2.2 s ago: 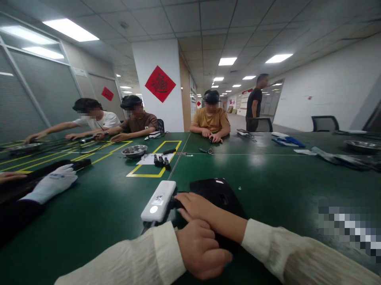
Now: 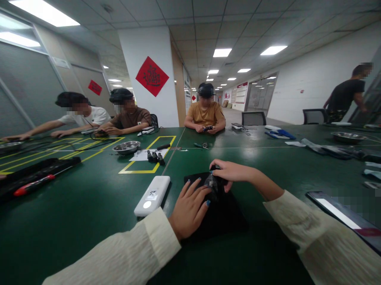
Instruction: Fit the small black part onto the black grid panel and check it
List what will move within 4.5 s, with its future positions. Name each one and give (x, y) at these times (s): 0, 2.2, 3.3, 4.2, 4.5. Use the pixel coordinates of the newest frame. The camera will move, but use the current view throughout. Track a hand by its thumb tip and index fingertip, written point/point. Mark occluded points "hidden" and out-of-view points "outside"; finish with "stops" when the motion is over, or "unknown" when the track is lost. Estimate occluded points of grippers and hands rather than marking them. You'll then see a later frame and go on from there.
black grid panel with glossy face: (214, 203) (214, 203) (212, 203) (213, 194) (214, 197)
small black bracket part: (215, 182) (211, 182) (207, 181) (229, 188) (228, 190)
left hand: (206, 203)/(212, 192) (201, 195)/(205, 202) (177, 175)/(181, 189) (200, 188)/(200, 196) (202, 189)/(202, 197)

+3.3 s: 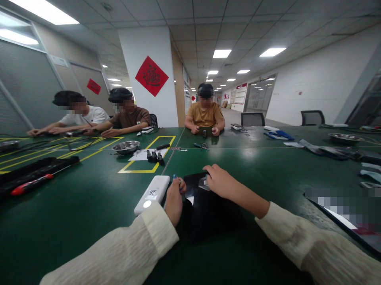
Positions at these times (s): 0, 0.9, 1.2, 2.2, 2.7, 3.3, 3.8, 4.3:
black grid panel with glossy face: (212, 203) (213, 193) (214, 196) (210, 200) stops
small black bracket part: (207, 181) (228, 188) (228, 190) (225, 196) (224, 197) (226, 196) hidden hidden
left hand: (177, 175)/(180, 188) (200, 188)/(200, 196) (202, 188)/(202, 197) (201, 190)/(201, 205) (201, 191)/(199, 199) (202, 192)/(202, 200) (201, 193)/(202, 203) (201, 192)/(199, 200)
right hand: (208, 176)/(203, 170) (227, 183)/(223, 174) (224, 186)/(219, 178) (223, 187)/(220, 181) stops

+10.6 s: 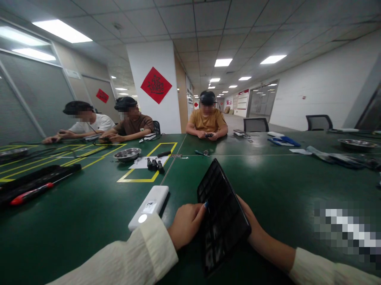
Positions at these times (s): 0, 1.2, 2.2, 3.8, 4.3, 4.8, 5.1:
black grid panel with glossy face: (223, 215) (216, 215) (221, 216) (207, 210) (201, 209) (204, 211) (205, 213)
small black bracket part: hidden hidden hidden (228, 204) (224, 192) (221, 188) (207, 190)
left hand: (206, 204)/(204, 220) (203, 202)/(204, 211) (206, 205)/(207, 216) unknown

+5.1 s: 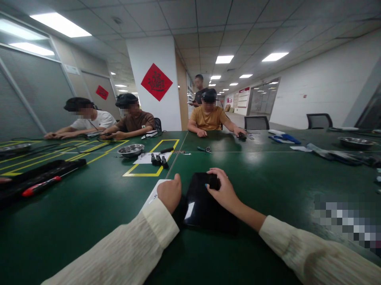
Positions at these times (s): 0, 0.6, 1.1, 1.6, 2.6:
black grid panel with glossy face: (211, 203) (211, 197) (210, 199) (224, 192) (279, 175)
small black bracket part: (213, 182) (213, 181) (213, 181) (224, 173) (279, 164)
left hand: (175, 184)/(176, 183) (208, 233)/(207, 235) (217, 263)/(216, 257) (221, 260)/(218, 253) (221, 257)/(218, 252)
right hand: (212, 184)/(210, 173) (195, 225)/(189, 207) (193, 230)/(179, 217) (199, 208)/(199, 201) (257, 176)/(255, 173)

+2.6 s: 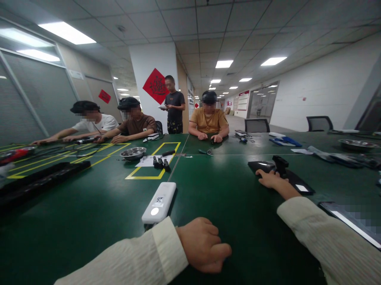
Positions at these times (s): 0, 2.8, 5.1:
black grid panel with glossy face: (281, 177) (312, 178) hidden
small black bracket part: (280, 166) (286, 145) (194, 205)
right hand: (259, 179)/(257, 175) (281, 151)/(282, 146) unknown

